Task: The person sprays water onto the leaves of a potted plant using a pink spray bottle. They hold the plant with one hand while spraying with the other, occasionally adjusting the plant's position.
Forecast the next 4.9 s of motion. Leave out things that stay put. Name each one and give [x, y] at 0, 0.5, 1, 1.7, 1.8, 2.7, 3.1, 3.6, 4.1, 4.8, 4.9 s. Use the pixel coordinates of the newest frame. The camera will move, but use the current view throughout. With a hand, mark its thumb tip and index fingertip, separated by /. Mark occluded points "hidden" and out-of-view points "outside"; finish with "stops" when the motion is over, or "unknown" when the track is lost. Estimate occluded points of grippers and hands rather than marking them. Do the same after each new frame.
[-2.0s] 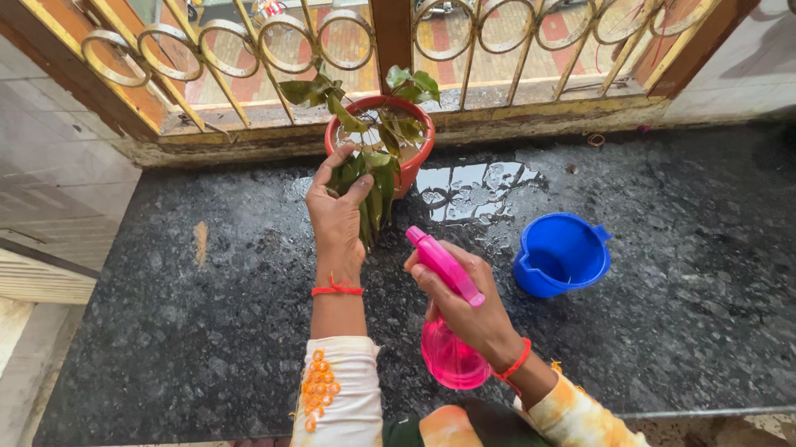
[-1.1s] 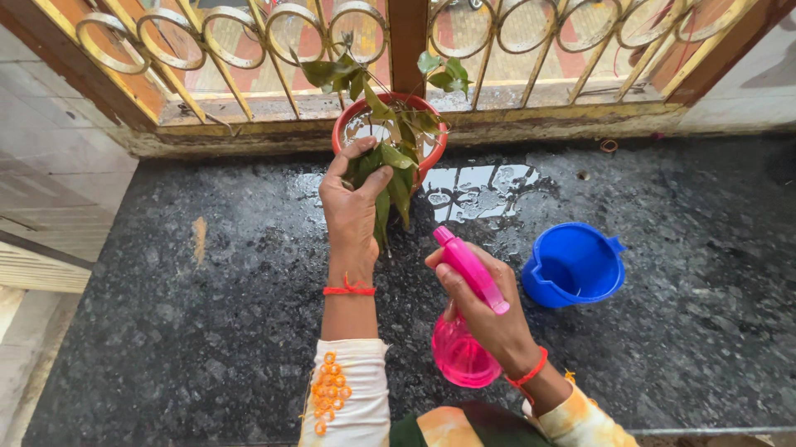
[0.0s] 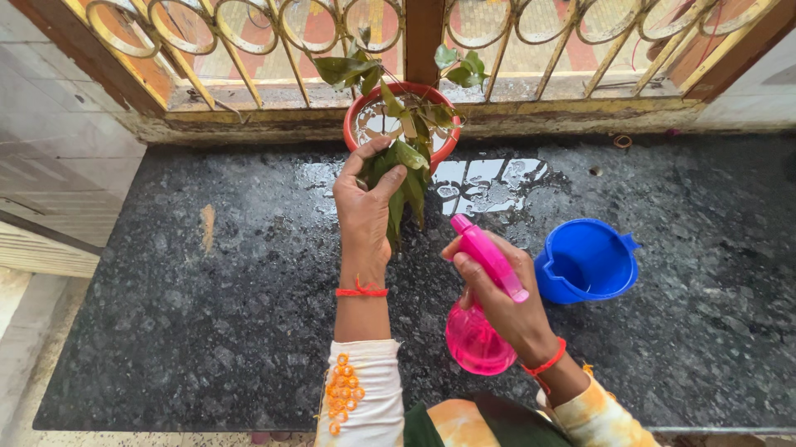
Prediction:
pink spray bottle: [483, 304] [480, 307] [482, 314] [481, 314] [483, 316] [477, 315] [470, 312] [448, 306] [481, 313] [502, 319] [504, 317]
left hand: [405, 169]/[388, 141] [409, 172]/[394, 143] [407, 170]/[393, 144] [410, 176]/[393, 150] [408, 174]/[389, 148] [402, 170]/[386, 145] [405, 169]/[388, 140] [406, 163]/[391, 135] [414, 177]/[400, 147] [420, 171]/[411, 147] [421, 170]/[409, 147]
right hand: [458, 257]/[451, 255] [460, 259]/[451, 256] [455, 266]/[448, 269] [458, 269]/[449, 269] [457, 269]/[450, 275] [458, 269]/[450, 274] [448, 260]/[443, 267] [434, 254]/[428, 257] [460, 257]/[452, 262] [475, 262]/[463, 264] [477, 263]/[466, 264]

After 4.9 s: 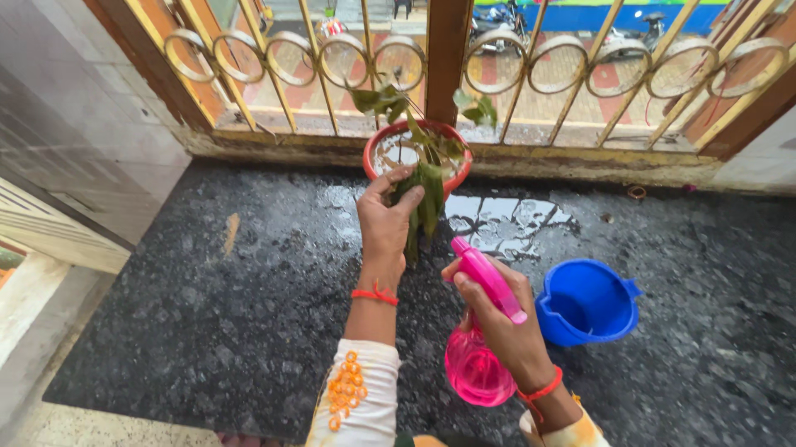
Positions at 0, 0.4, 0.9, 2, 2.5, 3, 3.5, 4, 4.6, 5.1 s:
leafy plant in red pot: [418, 156] [422, 154] [419, 153] [415, 160] [421, 141] [420, 114] [422, 113] [423, 119] [417, 122] [407, 151]
left hand: [421, 190]/[412, 168] [426, 188]/[412, 167] [426, 191]/[416, 168] [426, 199]/[405, 168] [413, 195]/[392, 164] [457, 173]/[441, 150] [444, 116]/[428, 106] [440, 95]/[420, 81] [450, 85]/[447, 83] [375, 137]/[413, 136]
right hand: [459, 277]/[451, 278] [465, 281]/[455, 281] [470, 286]/[462, 294] [463, 279]/[456, 285] [467, 273]/[458, 273] [474, 269]/[464, 268] [474, 271]/[464, 272] [479, 275]/[468, 274] [473, 278]/[464, 278] [467, 284]/[455, 279]

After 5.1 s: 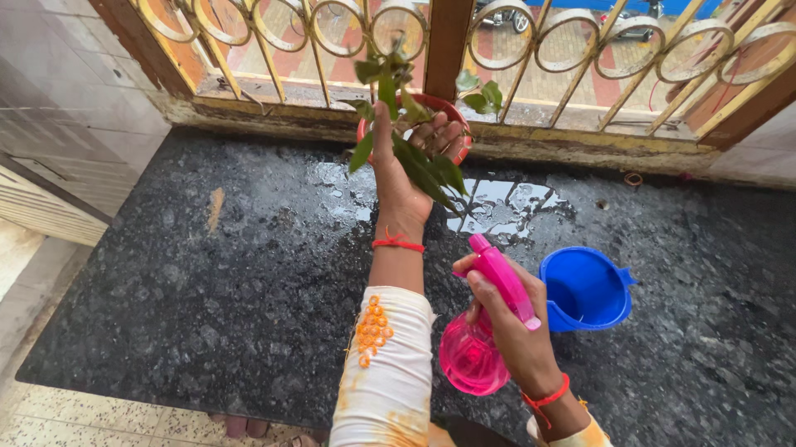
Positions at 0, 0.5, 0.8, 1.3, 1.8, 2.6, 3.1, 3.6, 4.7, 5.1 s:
pink spray bottle: [481, 325] [483, 323] [477, 324] [467, 316] [460, 316] [463, 319] [467, 322] [468, 331] stops
leafy plant in red pot: [412, 129] [403, 142] [404, 143] [395, 147] [395, 149] [407, 153] stops
left hand: [377, 113]/[418, 112] [370, 136]/[394, 123] [370, 139]/[393, 134] [336, 142]/[354, 151] [344, 142]/[364, 144] [390, 155]/[403, 153] [392, 157]/[399, 156] [389, 155]/[396, 156] [386, 159]/[394, 157] [380, 163]/[391, 159]
right hand: [473, 275]/[460, 269] [470, 274]/[458, 266] [457, 278]/[449, 267] [441, 268]/[433, 258] [432, 266]/[425, 265] [445, 271]/[439, 270] [444, 276]/[437, 272] [446, 280]/[440, 286] [453, 282]/[447, 290] [456, 283]/[448, 287]

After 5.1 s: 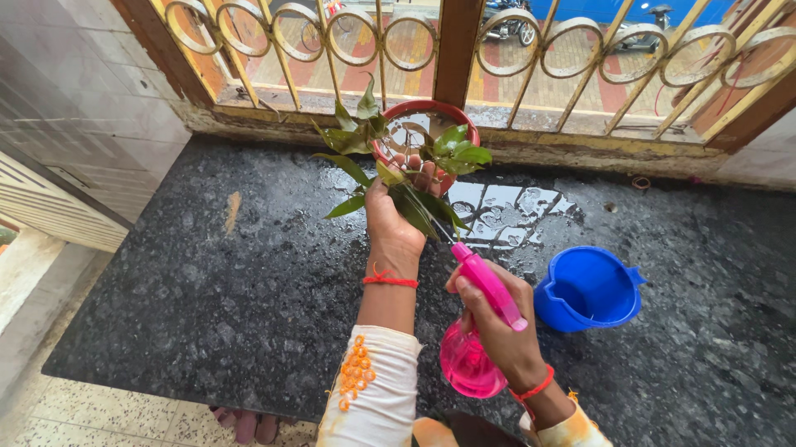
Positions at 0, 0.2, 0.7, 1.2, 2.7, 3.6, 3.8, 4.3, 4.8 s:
pink spray bottle: [476, 328] [474, 327] [478, 328] [485, 331] [488, 343] [494, 343] [492, 343] [489, 346] [485, 341]
left hand: [386, 165]/[397, 161] [390, 161]/[401, 159] [392, 156]/[398, 157] [425, 172]/[402, 147] [416, 167]/[420, 154] [442, 182]/[410, 154] [443, 177]/[411, 152] [435, 176]/[410, 152] [431, 174]/[410, 155]
right hand: [460, 278]/[452, 283] [462, 278]/[451, 275] [463, 279]/[454, 277] [472, 282]/[461, 278] [466, 298]/[457, 295] [477, 299]/[470, 299] [470, 300]/[463, 299] [470, 301]/[464, 305] [464, 298]/[456, 294]

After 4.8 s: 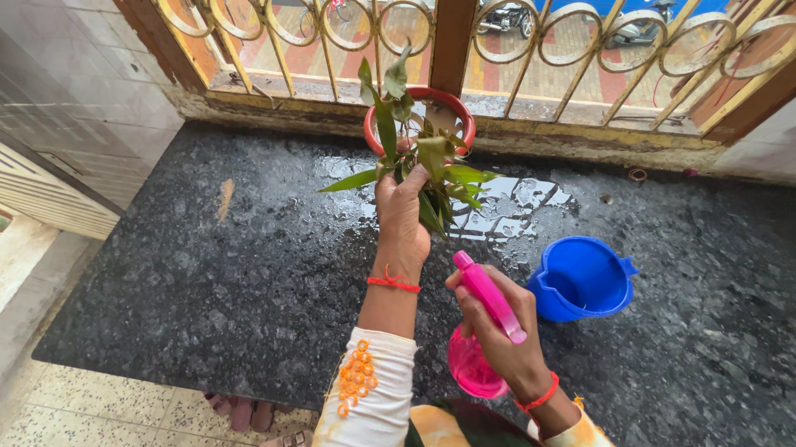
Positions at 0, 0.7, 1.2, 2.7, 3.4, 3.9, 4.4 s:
left hand: [429, 163]/[408, 143] [430, 167]/[410, 145] [419, 162]/[412, 146] [442, 181]/[441, 167] [437, 182]/[441, 173] stops
right hand: [461, 289]/[452, 285] [467, 286]/[459, 280] [465, 283]/[456, 284] [469, 290]/[461, 281] [476, 282]/[467, 276] [480, 286]/[473, 282] [482, 290]/[475, 284]

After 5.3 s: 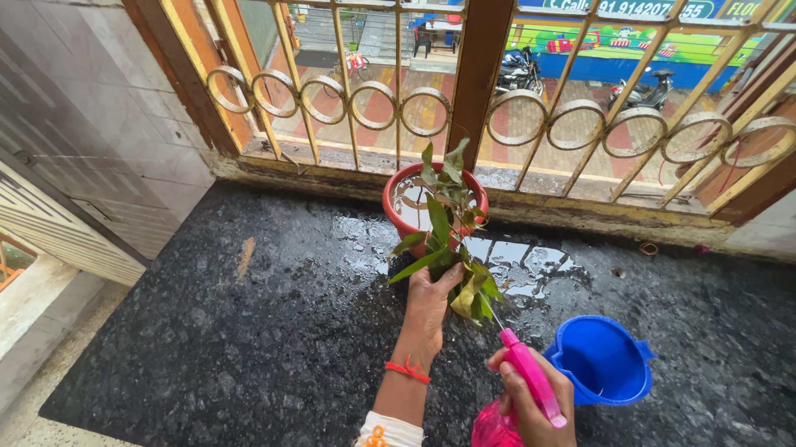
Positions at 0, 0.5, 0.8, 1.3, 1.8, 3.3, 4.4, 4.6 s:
pink spray bottle: [515, 404] [509, 415] [509, 426] [503, 431] [510, 427] [515, 426] [517, 426] [522, 426]
left hand: [461, 265]/[463, 254] [460, 264]/[465, 256] [460, 267]/[461, 257] [458, 265]/[458, 256] [456, 264]/[456, 252] [449, 260]/[453, 260] [475, 278]/[470, 272] [477, 280]/[469, 272]
right hand: [505, 364]/[498, 361] [500, 370]/[491, 368] [497, 373]/[486, 372] [492, 378]/[482, 375] [499, 375]/[487, 378] [506, 375]/[496, 359] [502, 380]/[494, 361] [507, 377]/[499, 363]

